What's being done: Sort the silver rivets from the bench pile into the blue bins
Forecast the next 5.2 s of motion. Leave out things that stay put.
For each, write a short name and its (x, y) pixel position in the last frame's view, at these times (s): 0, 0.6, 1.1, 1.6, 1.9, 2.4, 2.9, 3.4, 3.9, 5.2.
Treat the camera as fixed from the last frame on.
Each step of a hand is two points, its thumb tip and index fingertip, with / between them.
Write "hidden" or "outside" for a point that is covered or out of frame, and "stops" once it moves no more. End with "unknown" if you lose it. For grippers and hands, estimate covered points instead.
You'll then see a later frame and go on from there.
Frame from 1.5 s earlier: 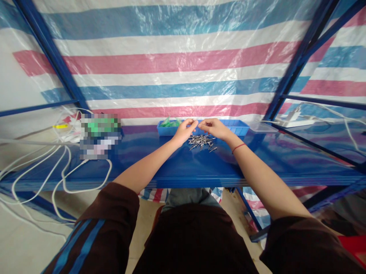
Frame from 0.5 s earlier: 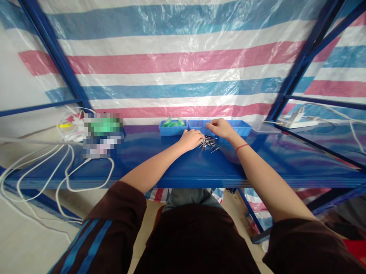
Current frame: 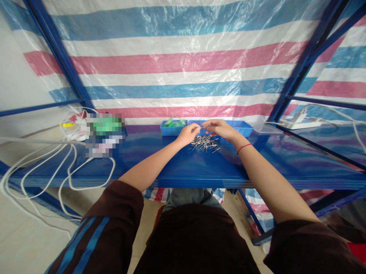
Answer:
silver rivet: (200, 127) (204, 125) (202, 126) (222, 119) hidden hidden hidden hidden hidden hidden
silver rivet: hidden hidden hidden hidden hidden hidden hidden (208, 133) (204, 128) (228, 113)
left hand: (199, 129)/(201, 130) (204, 128)/(206, 131) (201, 125)/(200, 127) (205, 139)/(206, 137) (210, 150)/(209, 140) (206, 147)/(207, 143) (206, 147)/(208, 143) (206, 139)/(205, 135) (205, 130)/(204, 130) (218, 153)/(214, 148)
right hand: (206, 131)/(202, 128) (202, 125)/(203, 127) (203, 127)/(203, 130) (220, 117)/(219, 122) (208, 130)/(211, 132) (212, 146)/(209, 145) (212, 142)/(208, 143) (210, 135)/(208, 136) (203, 132)/(205, 134) (228, 115)/(228, 114)

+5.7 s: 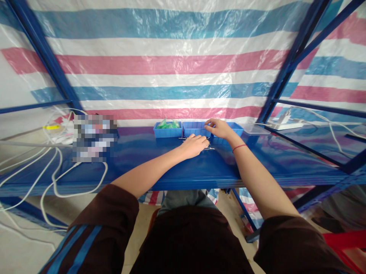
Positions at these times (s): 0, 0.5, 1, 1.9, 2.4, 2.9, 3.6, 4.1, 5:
silver rivet: hidden (197, 131) (195, 126) (196, 126) (208, 122) hidden hidden hidden hidden
silver rivet: hidden hidden hidden hidden hidden hidden (199, 135) (200, 133) (222, 115)
left hand: (205, 145)/(206, 146) (196, 130)/(197, 131) (192, 126)/(195, 129) (195, 129)/(195, 128) (196, 135)/(197, 131) (207, 149)/(206, 149) (199, 138)/(198, 136) (200, 134)/(199, 135) (198, 140)/(196, 137)
right hand: (206, 127)/(205, 125) (199, 138)/(197, 136) (195, 125)/(196, 126) (196, 128)/(196, 129) (208, 124)/(208, 128) (209, 121)/(210, 126) (201, 138)/(198, 139) (201, 139)/(198, 139) (221, 116)/(221, 120)

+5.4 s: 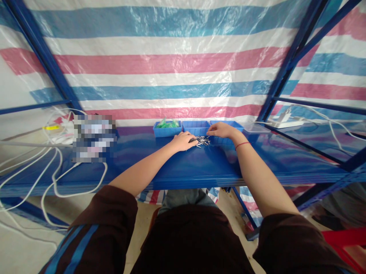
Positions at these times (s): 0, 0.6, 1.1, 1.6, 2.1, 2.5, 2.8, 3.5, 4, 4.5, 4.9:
silver rivet: hidden hidden (197, 133) (197, 133) (199, 131) (214, 123) hidden hidden hidden hidden hidden
silver rivet: hidden hidden hidden hidden hidden hidden hidden (199, 132) (197, 130) (196, 129) (213, 119)
left hand: (198, 142)/(197, 140) (199, 141)/(199, 136) (198, 136)/(197, 136) (198, 136)/(198, 137) (197, 133)/(197, 131) (200, 142)/(200, 140) (200, 143)/(201, 142) (201, 139)/(199, 139) (198, 133)/(197, 135) (195, 130)/(195, 132) (198, 137)/(197, 132)
right hand: (209, 133)/(209, 133) (205, 140)/(203, 140) (199, 135)/(197, 135) (199, 133)/(196, 133) (201, 132)/(201, 135) (213, 124)/(216, 131) (202, 144)/(209, 143) (199, 131)/(199, 132) (196, 129)/(196, 130) (198, 128)/(197, 129) (211, 120)/(212, 124)

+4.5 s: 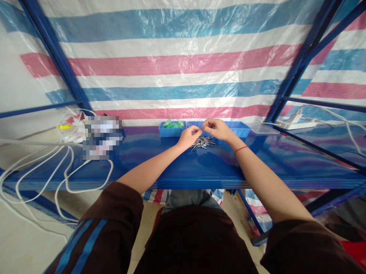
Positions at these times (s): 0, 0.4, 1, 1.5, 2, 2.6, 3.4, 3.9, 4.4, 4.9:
silver rivet: (202, 129) (219, 120) hidden hidden hidden hidden hidden hidden hidden hidden
silver rivet: hidden hidden hidden (203, 134) (204, 127) (205, 127) (218, 117) hidden hidden hidden
left hand: (201, 131)/(201, 132) (204, 137)/(202, 132) (204, 142)/(204, 145) (202, 134)/(203, 136) (202, 126)/(202, 125) (204, 127)/(204, 127) (205, 135)/(205, 132) (205, 146)/(204, 146) (203, 134)/(205, 136) (202, 128)/(201, 126)
right hand: (204, 129)/(203, 130) (217, 121)/(218, 124) (210, 128)/(214, 134) (205, 137)/(204, 137) (204, 131)/(204, 132) (203, 133)/(204, 133) (218, 117)/(220, 120) (224, 118)/(223, 118) (209, 134)/(205, 133) (204, 133)/(204, 132)

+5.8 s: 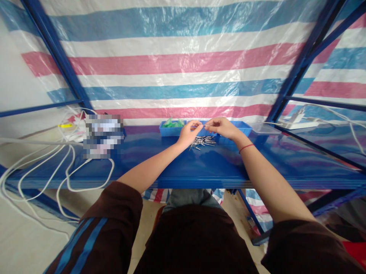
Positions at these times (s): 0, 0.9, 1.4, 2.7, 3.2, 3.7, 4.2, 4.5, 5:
silver rivet: (204, 126) (232, 115) hidden hidden hidden hidden hidden hidden hidden
silver rivet: hidden hidden hidden (204, 128) (203, 125) (235, 115) hidden hidden hidden
left hand: (202, 126)/(202, 125) (207, 146)/(206, 144) (202, 142)/(202, 144) (204, 130)/(205, 132) (202, 126)/(200, 126) (206, 138)/(207, 138) (215, 150)/(216, 152) (206, 145)/(208, 146) (202, 131)/(202, 126)
right hand: (204, 129)/(206, 129) (233, 117)/(231, 119) (204, 131)/(206, 135) (203, 127)/(204, 128) (205, 126)/(205, 129) (235, 116)/(233, 118) (224, 120)/(224, 120) (218, 124)/(217, 127) (205, 131)/(203, 130)

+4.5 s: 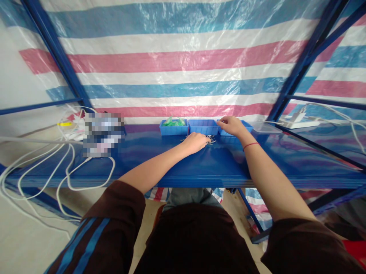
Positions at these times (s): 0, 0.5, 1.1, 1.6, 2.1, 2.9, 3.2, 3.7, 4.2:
silver rivet: hidden (204, 128) (205, 128) (212, 124) (233, 114) hidden hidden hidden hidden
left hand: (206, 144)/(209, 145) (203, 130)/(203, 125) (206, 131)/(207, 133) (205, 134)/(203, 126) (202, 142)/(204, 142) (200, 133)/(201, 135) (199, 131)/(201, 133) (203, 133)/(201, 132) (203, 129)/(203, 131)
right hand: (218, 123)/(218, 126) (206, 130)/(203, 129) (204, 127)/(205, 128) (211, 124)/(213, 127) (233, 115)/(230, 122) (206, 136)/(206, 136) (204, 135)/(205, 135) (208, 131)/(208, 131) (205, 129)/(206, 130)

